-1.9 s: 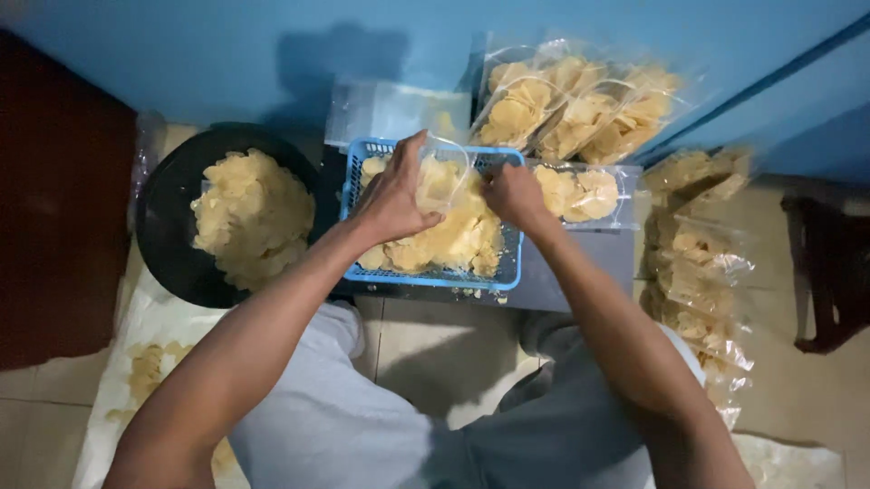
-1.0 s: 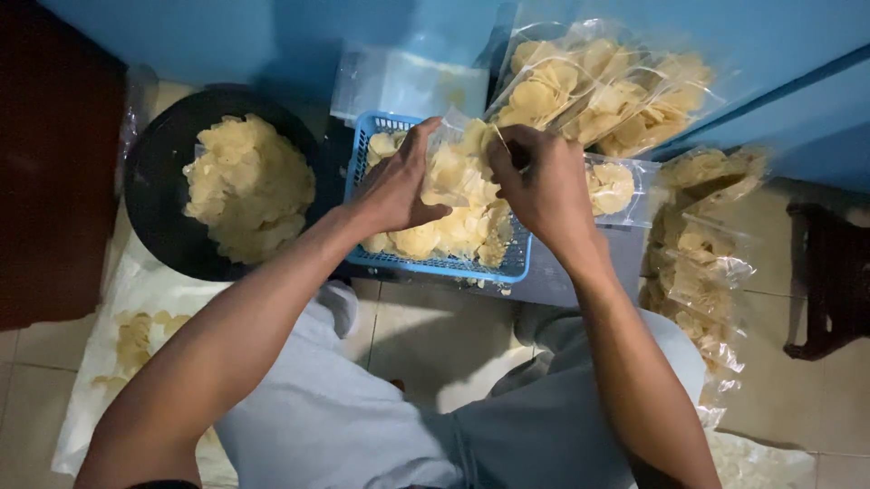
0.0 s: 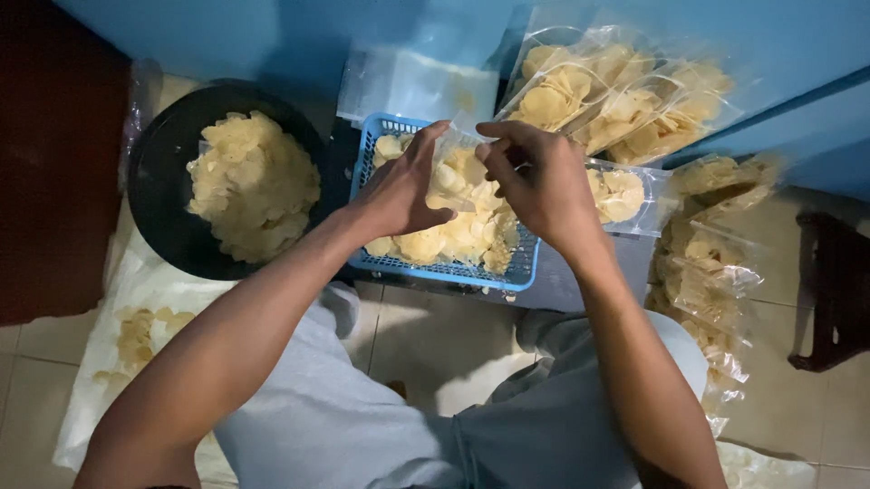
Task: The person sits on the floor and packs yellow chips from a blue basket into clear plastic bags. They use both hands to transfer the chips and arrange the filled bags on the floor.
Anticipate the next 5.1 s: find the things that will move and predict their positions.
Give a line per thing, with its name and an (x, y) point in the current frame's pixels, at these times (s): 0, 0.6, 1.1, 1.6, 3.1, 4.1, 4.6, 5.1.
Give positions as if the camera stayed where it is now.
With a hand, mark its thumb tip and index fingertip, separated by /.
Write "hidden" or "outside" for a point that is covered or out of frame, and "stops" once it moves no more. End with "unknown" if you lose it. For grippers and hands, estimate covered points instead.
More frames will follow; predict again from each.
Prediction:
right hand: (484, 151)/(478, 132) (509, 162)/(512, 166) (489, 194)/(493, 191) (495, 207)/(486, 184) (491, 148)/(473, 121) (500, 190)/(492, 188) (474, 218)/(484, 203) (465, 210)/(468, 191)

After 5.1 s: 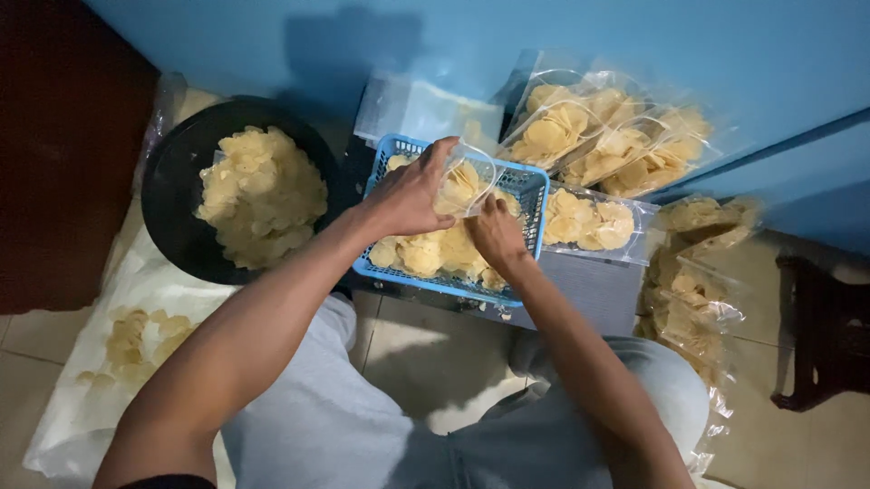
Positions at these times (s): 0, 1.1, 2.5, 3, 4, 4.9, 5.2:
clear plastic bag of chips: (464, 181) (467, 185) (466, 186) (461, 177) (467, 195) stops
small bunch of yellow chips: hidden hidden hidden hidden (517, 176) (515, 196) (508, 189)
left hand: (451, 222)/(459, 145) (453, 225)/(462, 149) (452, 226)/(462, 148) (456, 218)/(451, 125) (454, 237)/(466, 150) (460, 237)/(474, 154) (462, 236)/(478, 150)
right hand: (466, 228)/(469, 210) (515, 174)/(519, 186) (548, 142)/(543, 136) (495, 200)/(496, 190) (533, 180)/(527, 165) (515, 180)/(536, 198) (503, 171)/(514, 170)

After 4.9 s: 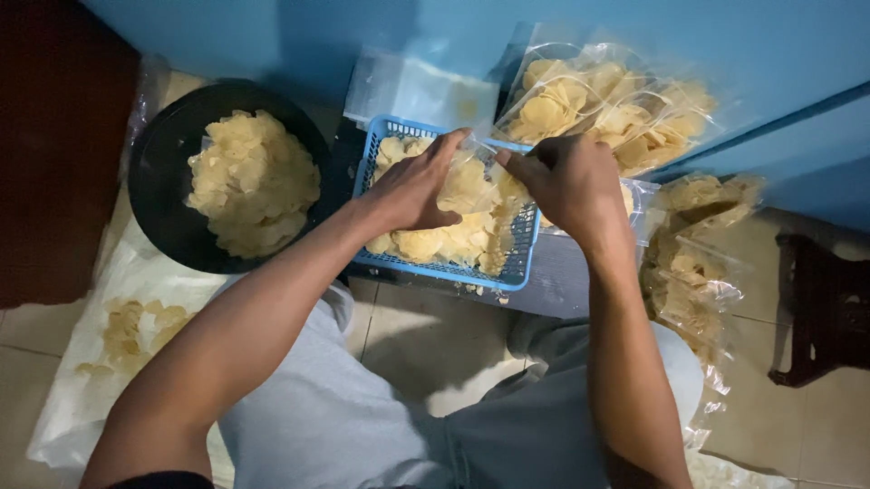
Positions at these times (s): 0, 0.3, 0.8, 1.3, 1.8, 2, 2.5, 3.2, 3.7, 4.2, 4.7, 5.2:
clear plastic bag of chips: (468, 178) (468, 179) (467, 180) (468, 179) (469, 186) (467, 185) (475, 190) (445, 169) (452, 169) (459, 178) stops
small bunch of yellow chips: hidden hidden hidden hidden hidden hidden hidden hidden hidden (521, 152) (500, 157) hidden
left hand: (455, 222)/(469, 134) (457, 220)/(472, 131) (454, 221)/(469, 136) (457, 222)/(472, 134) (460, 231)/(477, 139) (462, 232)/(478, 136) (471, 251)/(483, 140) (439, 210)/(439, 122) (445, 210)/(447, 118) (455, 223)/(461, 125) (457, 229)/(469, 129) (457, 230)/(468, 131)
right hand: (510, 161)/(533, 179) (498, 152)/(510, 150) (493, 152)/(508, 161) (503, 165)/(501, 166) (482, 205)/(485, 197) (481, 197)/(477, 193) (475, 215)/(475, 209) (489, 198)/(493, 183) (475, 209)/(473, 201) (523, 170)/(522, 145) (496, 165)/(493, 145) (494, 159)/(478, 152)

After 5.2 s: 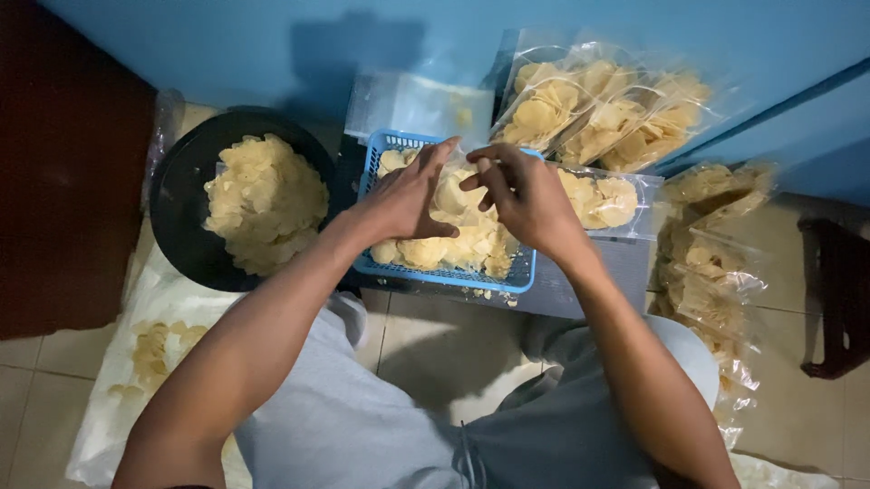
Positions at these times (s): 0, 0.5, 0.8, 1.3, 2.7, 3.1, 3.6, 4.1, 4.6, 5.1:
small bunch of yellow chips: hidden hidden hidden hidden (499, 141) (497, 144) (475, 161) hidden hidden hidden
left hand: (457, 235)/(461, 138) (448, 220)/(450, 140) (455, 210)/(434, 133) (453, 216)/(442, 128) (456, 220)/(449, 128) (459, 220)/(452, 128) stops
right hand: (484, 164)/(469, 158) (511, 161)/(511, 156) (515, 182)/(515, 178) (493, 214)/(489, 201) (485, 146)/(501, 152) (495, 149)/(506, 142) (488, 163)/(489, 156) (506, 149)/(502, 140) (508, 140)/(512, 136) (498, 144)/(488, 144)

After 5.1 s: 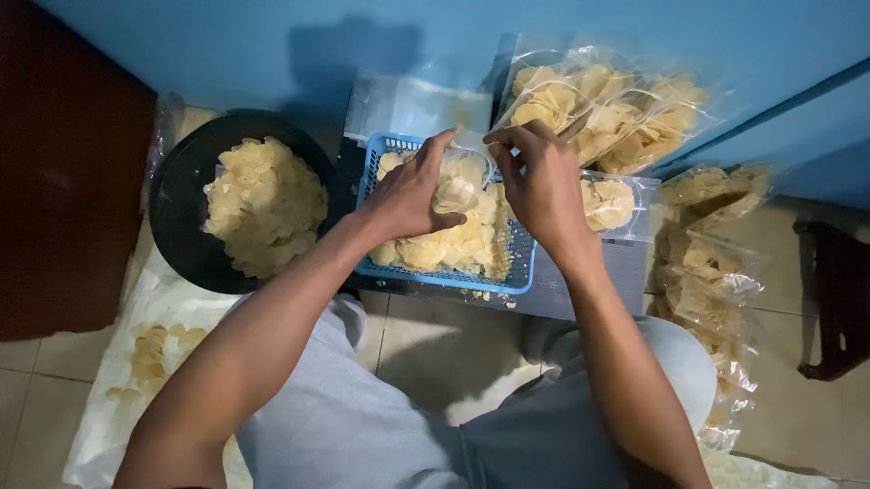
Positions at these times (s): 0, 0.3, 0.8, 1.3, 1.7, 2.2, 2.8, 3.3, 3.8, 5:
clear plastic bag of chips: (461, 177) (459, 178) (446, 160) (444, 163) (445, 170) (450, 172) (468, 186) stops
round yellow chips: hidden hidden hidden hidden hidden hidden (535, 153) (490, 156) hidden hidden
left hand: (461, 219)/(457, 131) (463, 216)/(457, 130) (453, 199)/(435, 109) (449, 200)/(432, 113) (445, 207)/(435, 120) (451, 205)/(445, 123) (467, 227)/(464, 135) (476, 228)/(471, 128) (474, 231)/(470, 131) (477, 221)/(470, 130)
right hand: (497, 146)/(488, 146) (482, 156)/(471, 152) (522, 175)/(528, 187) (464, 228)/(459, 206) (489, 220)/(478, 199) (476, 236)/(470, 237) (531, 162)/(529, 143) (490, 161)/(488, 152) (485, 195)/(469, 201) (482, 171)/(477, 176)

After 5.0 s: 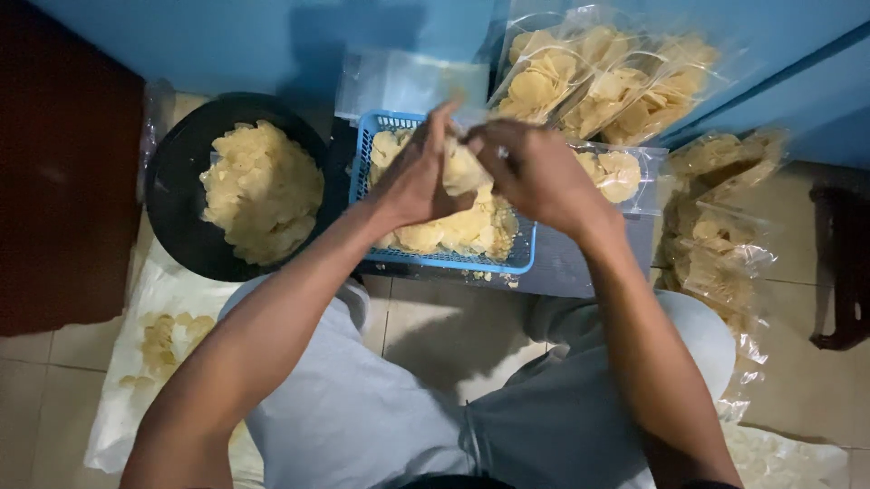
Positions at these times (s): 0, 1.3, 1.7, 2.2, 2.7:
clear plastic bag of chips: (464, 160) (406, 173) (400, 157) (403, 152) (430, 168)
left hand: (473, 200)/(462, 103) (390, 164)/(370, 184) (377, 110)/(362, 140) (377, 105)/(352, 140) (404, 130)/(389, 162)
right hand: (474, 147)/(469, 152) (476, 187)/(476, 152) (414, 237)/(423, 200) (446, 197)/(447, 187) (501, 209)/(486, 188)

